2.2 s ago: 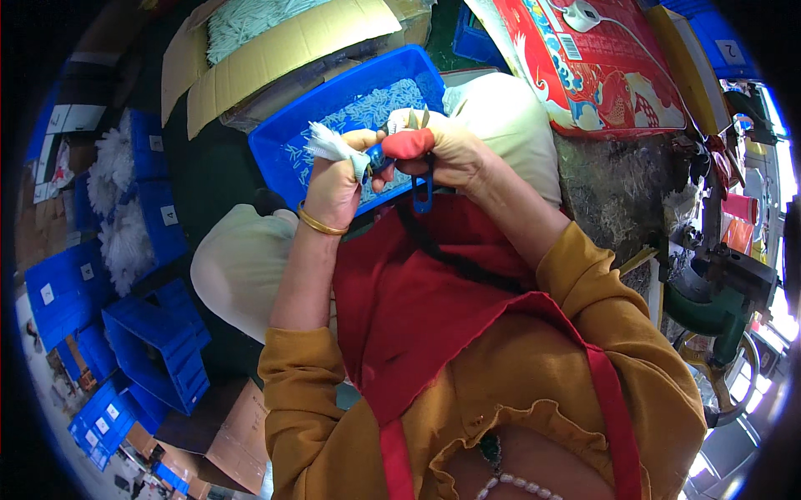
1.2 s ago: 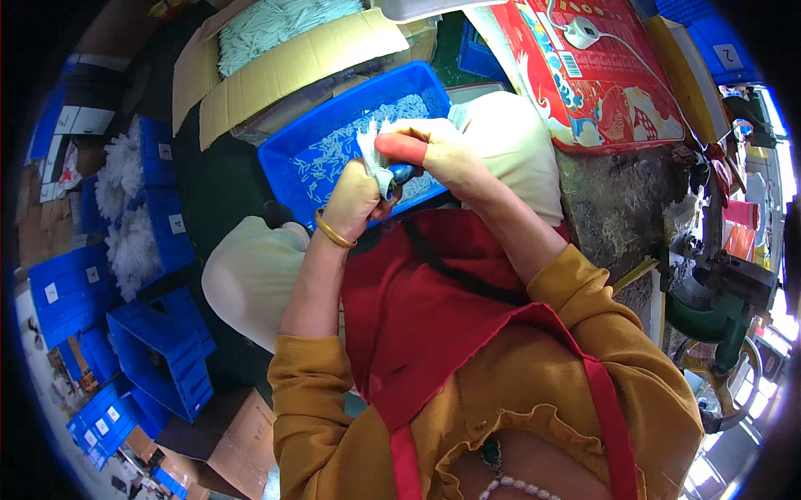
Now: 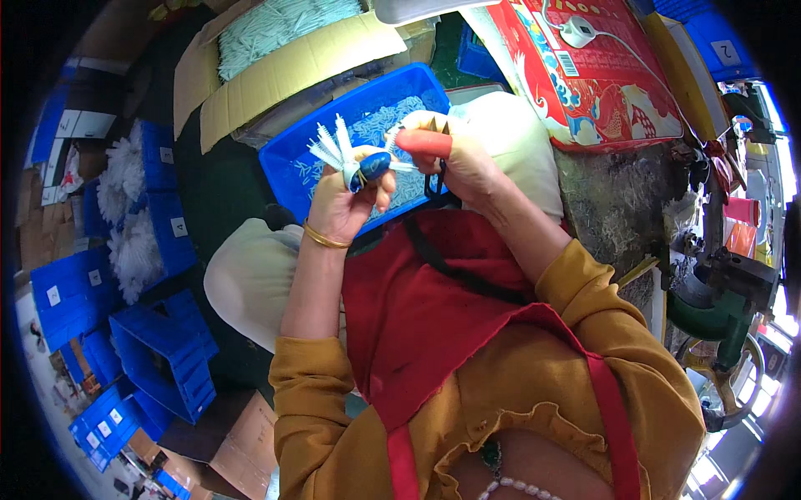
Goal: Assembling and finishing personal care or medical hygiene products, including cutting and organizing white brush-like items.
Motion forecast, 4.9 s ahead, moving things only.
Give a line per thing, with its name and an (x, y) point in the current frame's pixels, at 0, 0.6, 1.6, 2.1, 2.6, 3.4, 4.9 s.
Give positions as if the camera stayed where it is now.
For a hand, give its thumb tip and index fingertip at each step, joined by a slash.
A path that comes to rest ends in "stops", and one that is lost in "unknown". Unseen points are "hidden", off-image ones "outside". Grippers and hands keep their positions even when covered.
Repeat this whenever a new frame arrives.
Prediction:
bunch of small white brushes: (335, 149) (351, 159) (364, 154) (343, 153) (332, 152) (345, 159) (342, 147)
blue-handled thread snips: (437, 162) (427, 176) hidden hidden (437, 162) (427, 180) (429, 162)
left hand: (363, 156)/(379, 155) (383, 161)/(396, 152) (395, 165)/(413, 183) (381, 163)/(394, 156) (367, 159)/(386, 157) (381, 169)/(393, 156) (360, 158)/(385, 160)
right hand: (406, 140)/(405, 139) (394, 150)/(394, 155) (387, 140)/(388, 150) (395, 140)/(399, 137) (405, 140)/(405, 133) (394, 158)/(400, 160) (397, 143)/(400, 142)

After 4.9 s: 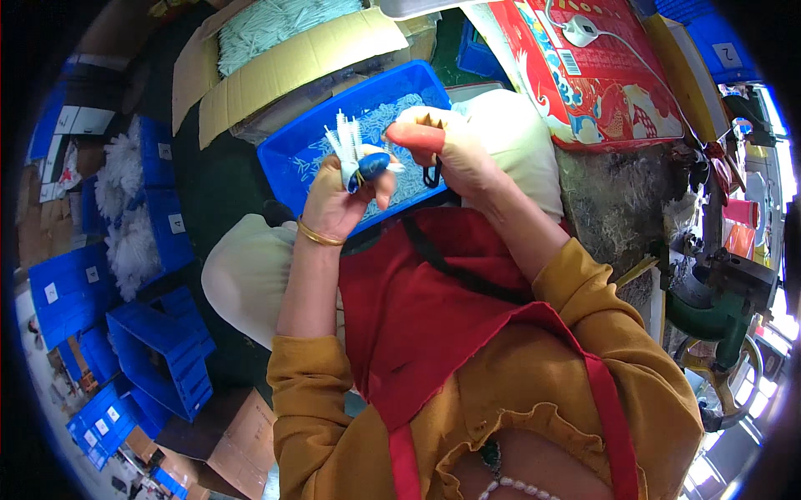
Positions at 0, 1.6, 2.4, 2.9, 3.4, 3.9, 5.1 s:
bunch of small white brushes: (345, 141) (366, 142) (349, 145) (359, 152) (362, 143) stops
left hand: (364, 153)/(389, 155) (386, 156)/(402, 151) (366, 145)/(381, 145) (383, 156)/(395, 151) (388, 161)/(401, 154) (377, 151)/(391, 146) (374, 154)/(386, 153)
right hand: (401, 138)/(404, 137) (397, 123)/(401, 126) (391, 162)/(389, 138) (388, 139)/(403, 141) (384, 133)/(387, 125) (393, 128)/(395, 129) (398, 157)/(402, 147)

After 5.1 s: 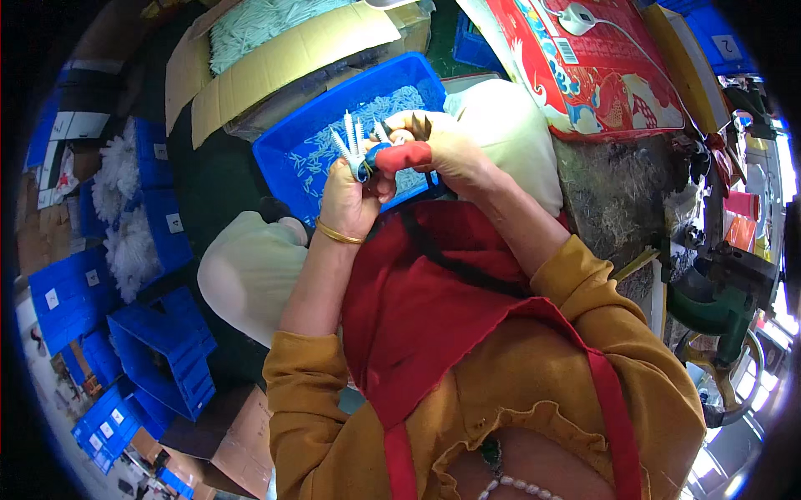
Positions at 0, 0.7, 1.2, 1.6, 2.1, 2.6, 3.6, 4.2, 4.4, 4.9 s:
blue-handled thread snips: (425, 152) (415, 155) hidden hidden hidden hidden (425, 162) (430, 137) (431, 129) (431, 139)
left hand: (366, 148)/(378, 147) (376, 148)/(386, 143) (381, 157)/(395, 162) (379, 153)/(396, 150) (360, 146)/(382, 147) (366, 152)/(385, 152) (383, 153)/(391, 148) (382, 159)/(397, 148) (377, 154)/(391, 140) (365, 146)/(380, 140)
right hand: (389, 151)/(394, 141) (380, 134)/(398, 130) (377, 129)/(381, 136) (388, 121)/(392, 126) (388, 140)/(384, 131) (380, 165)/(385, 155) (390, 143)/(397, 150) (384, 118)/(391, 118) (389, 119)/(393, 122) (380, 157)/(385, 152)

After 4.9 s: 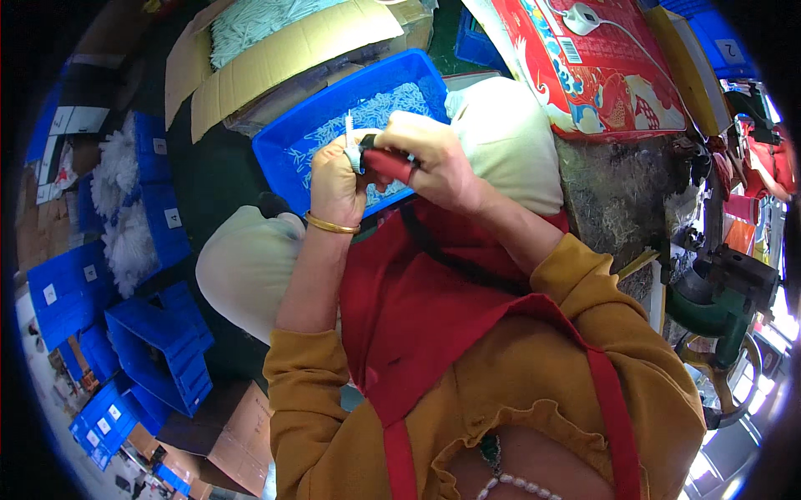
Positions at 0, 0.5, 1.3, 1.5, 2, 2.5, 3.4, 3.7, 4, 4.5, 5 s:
blue-handled thread snips: (432, 135) (431, 147) (422, 162) (420, 157) hidden hidden (429, 155) (421, 160) (421, 164) (436, 148) (415, 168)
left hand: (365, 142)/(380, 135) (361, 136)/(374, 133) (377, 145)/(391, 128) (372, 141)/(387, 128) (373, 147)/(385, 130) (364, 145)/(382, 141) (375, 148)/(390, 138) (377, 150)/(391, 137) (379, 157)/(391, 139) (337, 137)/(347, 130) (337, 151)/(338, 137)
right hand: (380, 153)/(385, 148) (391, 146)/(382, 120) (396, 127)/(405, 130) (383, 124)/(393, 125) (386, 116)/(392, 119) (380, 158)/(381, 148) (393, 150)/(397, 142) (390, 134)/(395, 135) (396, 133)/(402, 134) (415, 87)/(416, 100) (380, 132)/(377, 137)

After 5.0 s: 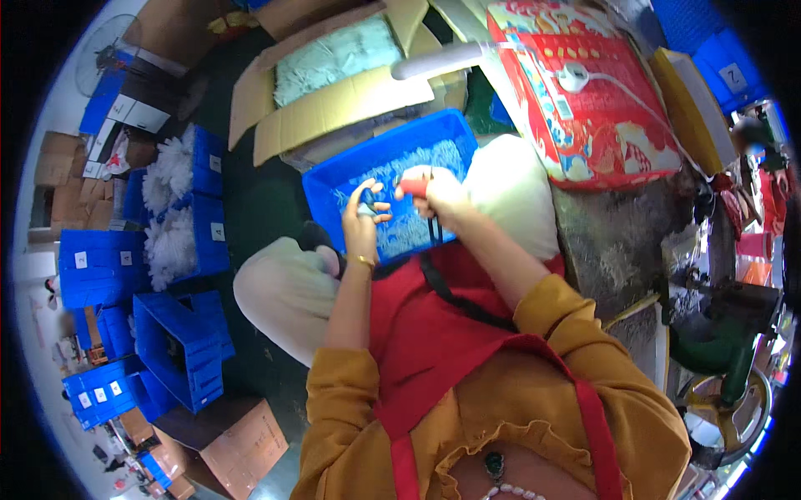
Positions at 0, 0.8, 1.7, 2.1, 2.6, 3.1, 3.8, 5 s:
blue-handled thread snips: (433, 215) (437, 168) hidden hidden hidden hidden hidden (417, 301)
open cardboard box of white brushes: (340, 81) (340, 81) (353, 104) (329, 100) (276, 145) (250, 173) (237, 213) (242, 267)
left hand: (371, 196)/(374, 184) (255, 194)/(257, 190) (288, 161)/(284, 162) (307, 171)/(304, 171) (300, 196)/(297, 195) (306, 234)/(305, 234) (314, 299)/(314, 297) (335, 370)/(330, 348)
right hand: (407, 182)/(404, 186) (427, 136)/(426, 138) (446, 71)/(450, 73) (453, 91)/(454, 91) (377, 103)/(384, 96) (337, 121)/(344, 116) (299, 147)/(306, 135) (404, 256)/(391, 260)

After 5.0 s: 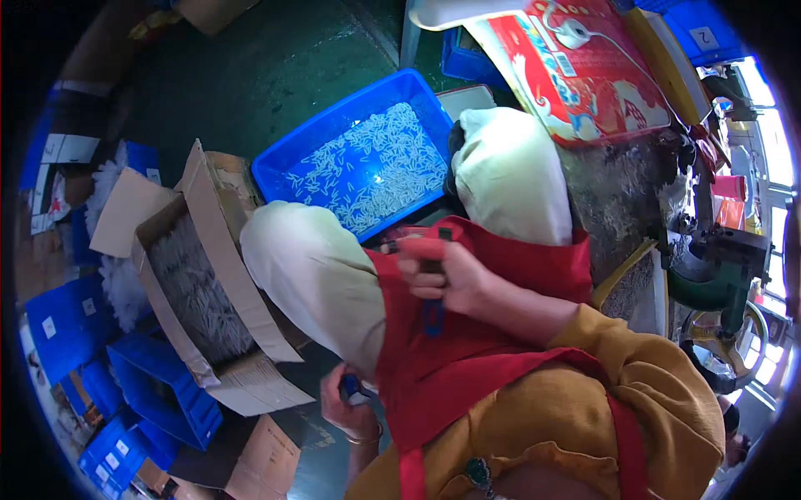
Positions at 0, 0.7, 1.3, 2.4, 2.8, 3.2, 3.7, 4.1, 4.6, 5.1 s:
blue-handled thread snips: (433, 287) (416, 196) (416, 191) (414, 197) (415, 201) (415, 200) (414, 201) (410, 200) (412, 201) (404, 170)
handful of small white brushes: hidden hidden hidden hidden (183, 310) (197, 313) (213, 317) (226, 319) (229, 320) (185, 344)
left hand: (351, 379)/(339, 358) (301, 327)/(307, 307) (232, 334)/(204, 320) (213, 315)/(199, 305) (190, 316)/(179, 309) (231, 336)/(212, 330) (238, 323)/(229, 322) (224, 327)/(217, 325) (234, 331)/(221, 323) (175, 331)/(174, 326)
right hand: (407, 241)/(393, 248) (395, 191)/(375, 189) (402, 200)/(404, 206) (401, 213)/(404, 214) (403, 214)/(406, 214) (403, 216)/(405, 215) (399, 215)/(402, 219) (398, 215)/(401, 218) (400, 216)/(402, 218) (372, 182)/(360, 181)

